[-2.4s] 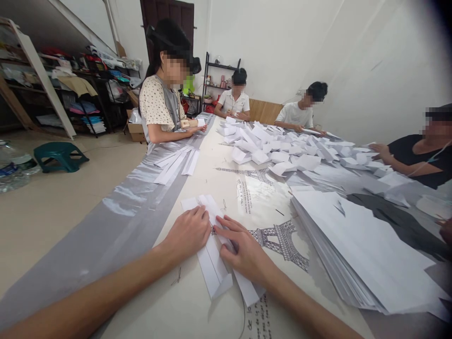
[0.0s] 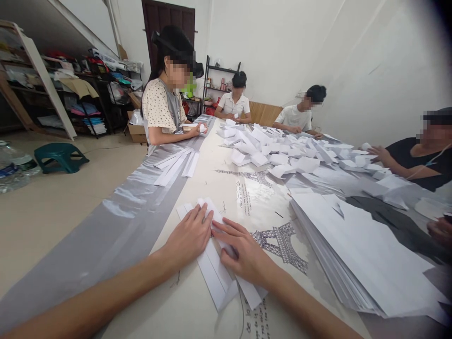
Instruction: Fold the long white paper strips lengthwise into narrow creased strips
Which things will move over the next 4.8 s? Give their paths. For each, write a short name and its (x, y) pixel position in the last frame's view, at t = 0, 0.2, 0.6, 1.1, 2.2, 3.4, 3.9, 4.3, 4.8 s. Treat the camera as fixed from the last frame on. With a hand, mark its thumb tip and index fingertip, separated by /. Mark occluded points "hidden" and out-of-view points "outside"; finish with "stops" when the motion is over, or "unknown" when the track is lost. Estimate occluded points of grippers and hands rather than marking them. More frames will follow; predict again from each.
folded white paper strip with center seam: (205, 253) (204, 254) (204, 253) (204, 253) (205, 252) (197, 248) stops
left hand: (209, 229)/(213, 214) (206, 229)/(212, 215) (208, 229)/(212, 216) (208, 228)/(211, 213) (214, 224)/(212, 221) (207, 220)/(212, 207) (214, 227)/(213, 207) (211, 233)/(214, 207) (210, 233)/(214, 205)
right hand: (229, 253)/(211, 232) (230, 252)/(210, 233) (229, 252)/(211, 232) (229, 253)/(210, 232) (230, 243)/(212, 232) (220, 260)/(214, 228) (220, 264)/(213, 233) (227, 285)/(215, 241) (233, 297)/(219, 263)

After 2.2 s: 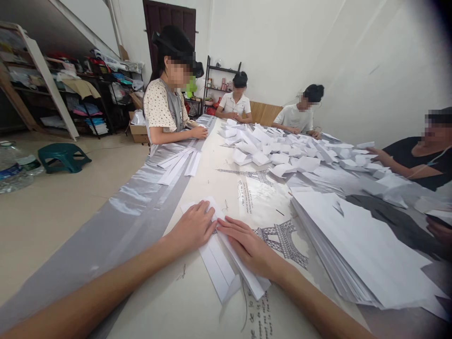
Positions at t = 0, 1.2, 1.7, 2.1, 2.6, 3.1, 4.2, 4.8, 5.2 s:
long white paper strip: (232, 243) (226, 240) (225, 240) (225, 241) (226, 242) (225, 241) (219, 228) stops
folded white paper strip with center seam: (209, 248) (201, 244) (202, 242) (199, 243) (199, 243) (199, 243) (199, 243) (202, 247) (203, 247)
left hand: (217, 221)/(215, 219) (211, 217)/(215, 205) (217, 224)/(216, 205) (214, 230)/(217, 205) (214, 230)/(217, 203) (214, 231)/(217, 204) (213, 221)/(209, 203) (224, 232)/(211, 199) (225, 231)/(210, 201)
right hand: (233, 239)/(216, 228) (224, 255)/(217, 225) (224, 259)/(216, 229) (231, 278)/(218, 237) (236, 289)/(222, 257) (242, 281)/(229, 283) (230, 258)/(238, 259) (232, 264)/(246, 269) (234, 265)/(242, 266)

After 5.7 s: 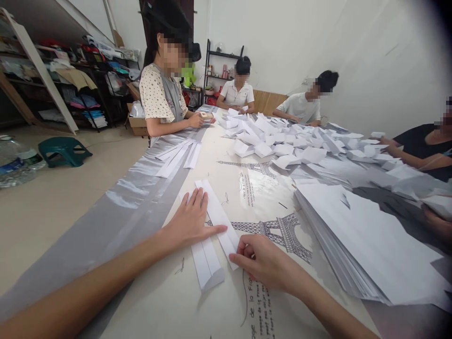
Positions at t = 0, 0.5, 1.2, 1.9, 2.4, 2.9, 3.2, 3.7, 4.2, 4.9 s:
folded white paper strip with center seam: (202, 240) (202, 240) (202, 240) (202, 239) (197, 228) (196, 221) (195, 219) (194, 226) stops
left hand: (225, 227)/(209, 194) (226, 234)/(208, 194) (227, 234)/(208, 195) (226, 233)/(209, 195) (220, 215)/(207, 189) (212, 201)/(206, 186) (210, 199)/(206, 187) (209, 204)/(205, 202) (207, 206)/(201, 196) (204, 209)/(205, 213)
right hand: (234, 256)/(245, 264) (235, 257)/(245, 265) (252, 265)/(236, 259) (243, 260)/(240, 267) (231, 253)/(228, 258) (225, 237)/(235, 255) (225, 236)/(240, 253) (232, 237)/(235, 230) (233, 237)/(247, 241) (232, 238)/(249, 241)

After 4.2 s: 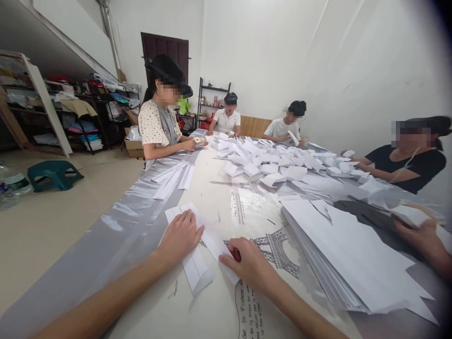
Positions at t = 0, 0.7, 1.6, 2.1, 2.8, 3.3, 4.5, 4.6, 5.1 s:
long white paper strip: (211, 239) (211, 240) (213, 241) (213, 241) (225, 224) (220, 239) (217, 236) stops
folded white paper strip with center seam: (186, 250) (186, 248) (189, 258) (189, 259) (187, 253) (185, 255) (185, 250) stops
left hand: (201, 226)/(195, 217) (198, 230)/(200, 233) (200, 233)/(199, 241) (203, 232)/(199, 238) (199, 219)/(210, 207) (207, 239)/(213, 240) (200, 220)/(199, 225) stops
right hand: (226, 256)/(239, 260) (225, 257)/(240, 260) (226, 258)/(241, 260) (228, 261)/(241, 263) (247, 230)/(245, 238) (245, 248)/(241, 254) (245, 246)/(227, 238) (244, 247)/(227, 241) (243, 250)/(226, 245)

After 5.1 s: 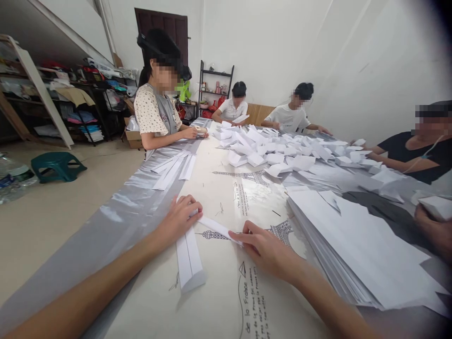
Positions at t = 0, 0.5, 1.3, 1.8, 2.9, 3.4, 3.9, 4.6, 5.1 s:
long white paper strip: (218, 228) (217, 235) (216, 239) (216, 238) (217, 240) (215, 236) stops
folded white paper strip with center seam: (186, 242) (182, 247) (182, 237) (182, 235) (183, 228) (183, 228) (183, 223) (183, 221) (180, 220)
left hand: (200, 212)/(200, 216) (199, 220)/(198, 224) (207, 224)/(204, 214) (206, 221)/(202, 218) (209, 223)/(206, 216) (219, 237)/(210, 219) (215, 234)/(209, 217) (214, 232)/(208, 204) (201, 212)/(203, 197)
right hand: (246, 242)/(229, 237) (245, 251)/(235, 256) (235, 265)/(235, 276) (234, 262)/(247, 276) (231, 258)/(237, 268) (232, 262)/(232, 271) (235, 287)/(223, 278) (243, 293)/(226, 291) (241, 288)/(225, 290)

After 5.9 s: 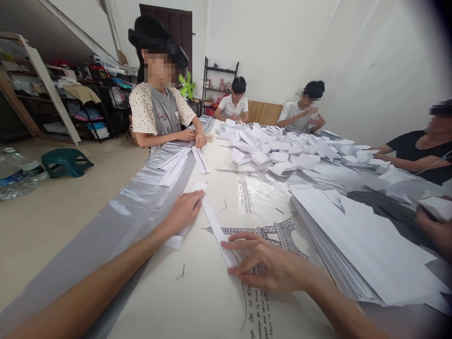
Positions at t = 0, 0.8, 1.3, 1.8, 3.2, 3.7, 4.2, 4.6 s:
long white paper strip: (216, 229) (221, 224) (224, 224) (231, 211) (234, 202) (219, 226) (206, 231) (206, 226)
folded white paper strip with center seam: (186, 215) (185, 222) (187, 231) stops
left hand: (201, 201)/(207, 195) (204, 205)/(201, 204) (204, 210)/(199, 206) (195, 198)/(198, 200) (187, 206)/(193, 199) (183, 178)/(186, 182) (205, 215)/(210, 202) (206, 218)/(210, 202)
right hand: (243, 279)/(228, 280) (240, 240)/(236, 245) (248, 234)/(242, 238) (256, 215)/(252, 211) (273, 200)/(273, 200) (230, 268)/(215, 271) (209, 278)/(201, 274) (210, 263)/(202, 261)

